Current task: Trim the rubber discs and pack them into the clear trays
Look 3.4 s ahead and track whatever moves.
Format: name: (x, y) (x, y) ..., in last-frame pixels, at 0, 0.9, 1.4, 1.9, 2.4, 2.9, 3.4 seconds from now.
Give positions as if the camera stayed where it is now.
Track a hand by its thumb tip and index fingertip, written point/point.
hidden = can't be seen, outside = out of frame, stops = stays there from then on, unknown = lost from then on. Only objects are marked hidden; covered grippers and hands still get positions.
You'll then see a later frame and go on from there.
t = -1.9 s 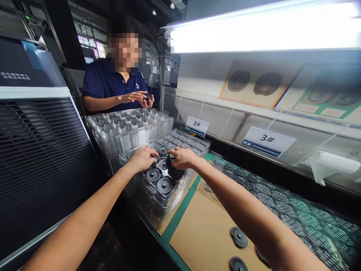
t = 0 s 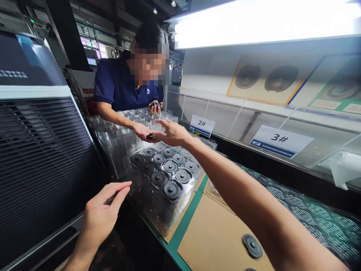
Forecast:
black rubber disc: (151, 137) (180, 151) (180, 151) (180, 151) (180, 151) (180, 151) hidden
black rubber disc: (183, 176) (183, 176) (183, 176) (183, 176) (174, 172) (184, 174) outside
left hand: (129, 189)/(130, 184) (216, 236)/(218, 236) (213, 241)/(216, 238) (211, 239)/(215, 238) (211, 239)/(215, 238) (211, 247)/(211, 236) outside
right hand: (155, 135)/(157, 121) outside unknown

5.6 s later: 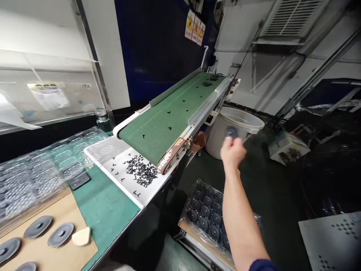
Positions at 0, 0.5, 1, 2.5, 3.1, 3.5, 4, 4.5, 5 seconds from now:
cream sponge block: (81, 237) (81, 237) (83, 250) hidden hidden hidden hidden hidden hidden

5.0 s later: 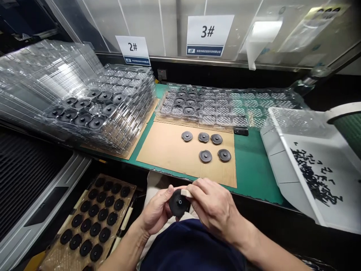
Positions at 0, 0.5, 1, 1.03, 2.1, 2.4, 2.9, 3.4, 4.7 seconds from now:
black rubber disc: (179, 202) (176, 198) (169, 188) (171, 191) (166, 186) (168, 187) (170, 185) (169, 195) (159, 189)
cream sponge block: (187, 193) (183, 190) (181, 187) (180, 185) (177, 184) (176, 193) (180, 183) (172, 187) (174, 165)
left hand: (174, 185)/(186, 191) (168, 183)/(181, 185) (160, 184)/(167, 175) (162, 184)/(171, 178) (159, 192)/(161, 172) (160, 189)/(164, 171) (162, 184)/(167, 170) (161, 182)/(172, 184) (147, 194)/(155, 172)
right hand: (190, 199)/(186, 201) (185, 196)/(185, 199) (183, 190)/(186, 198) (183, 190)/(184, 197) (179, 190)/(187, 200) (180, 192)/(187, 201) (182, 186)/(188, 192) (178, 189)/(179, 191) (176, 169)/(175, 168)

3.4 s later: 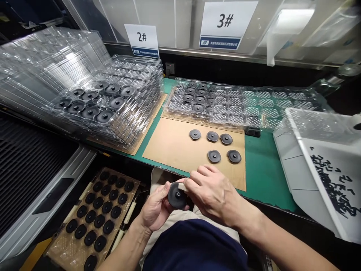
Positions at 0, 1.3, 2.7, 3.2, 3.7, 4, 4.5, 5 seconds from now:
black rubber disc: (178, 195) (169, 188) (97, 101) (100, 98) stops
black rubber disc: (195, 135) (195, 135) (195, 135) (195, 135) (195, 135) (195, 135) (195, 132) (196, 176)
cream sponge block: (183, 187) (185, 164) hidden hidden hidden hidden hidden (212, 185)
left hand: (170, 181)/(181, 184) (157, 194)/(164, 170) (97, 89)/(95, 92) (97, 106)/(105, 104) (178, 165)/(182, 165) (180, 157)/(181, 158) (200, 138)/(193, 125) (196, 184)/(201, 162)
right hand: (189, 190)/(190, 192) (188, 169)/(186, 168) unknown

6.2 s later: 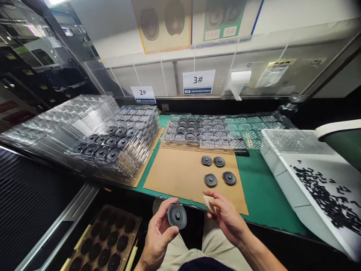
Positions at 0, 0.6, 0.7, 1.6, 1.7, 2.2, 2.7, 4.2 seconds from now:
black rubber disc: (177, 216) (182, 218) (181, 218) (185, 226) (181, 219) (180, 216) (183, 220) (168, 209)
cream sponge block: (209, 202) (196, 210) (191, 222) (193, 214) (194, 221) (192, 222) (192, 214) (176, 219)
left hand: (176, 228)/(176, 201) (173, 214)/(178, 201) (173, 213)/(179, 201) (177, 213)/(187, 213) (174, 209)/(184, 205) (172, 209)/(180, 203) (176, 207)/(185, 209) (165, 218)/(161, 196)
right hand: (205, 199)/(201, 195) (197, 218)/(194, 214) (197, 220)/(193, 223) (197, 223)/(193, 225) (198, 223)/(194, 228) (196, 222)/(194, 229) (196, 218)/(192, 220) (181, 215)/(184, 225)

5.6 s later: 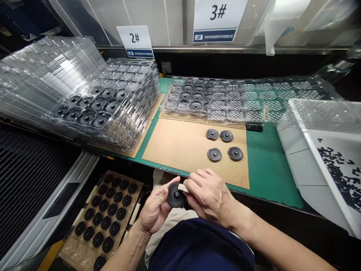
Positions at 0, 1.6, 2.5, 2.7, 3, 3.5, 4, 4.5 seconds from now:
black rubber disc: (177, 194) (168, 187) (76, 105) (63, 90) (76, 89) (86, 87) (100, 85) (100, 85)
black rubber disc: (214, 154) (214, 154) (214, 154) (214, 154) (214, 154) (214, 154) (216, 156) (204, 189)
cream sponge block: (183, 187) (187, 186) hidden hidden hidden hidden (235, 192) (220, 204)
left hand: (168, 187)/(177, 178) (162, 199)/(162, 175) (58, 99)/(64, 95) (56, 82)/(55, 81) (72, 79)/(68, 80) (114, 71)/(119, 70) (220, 160)/(221, 150) (208, 195)/(207, 177)
right hand: (186, 191)/(189, 195) (186, 184)/(184, 185) unknown

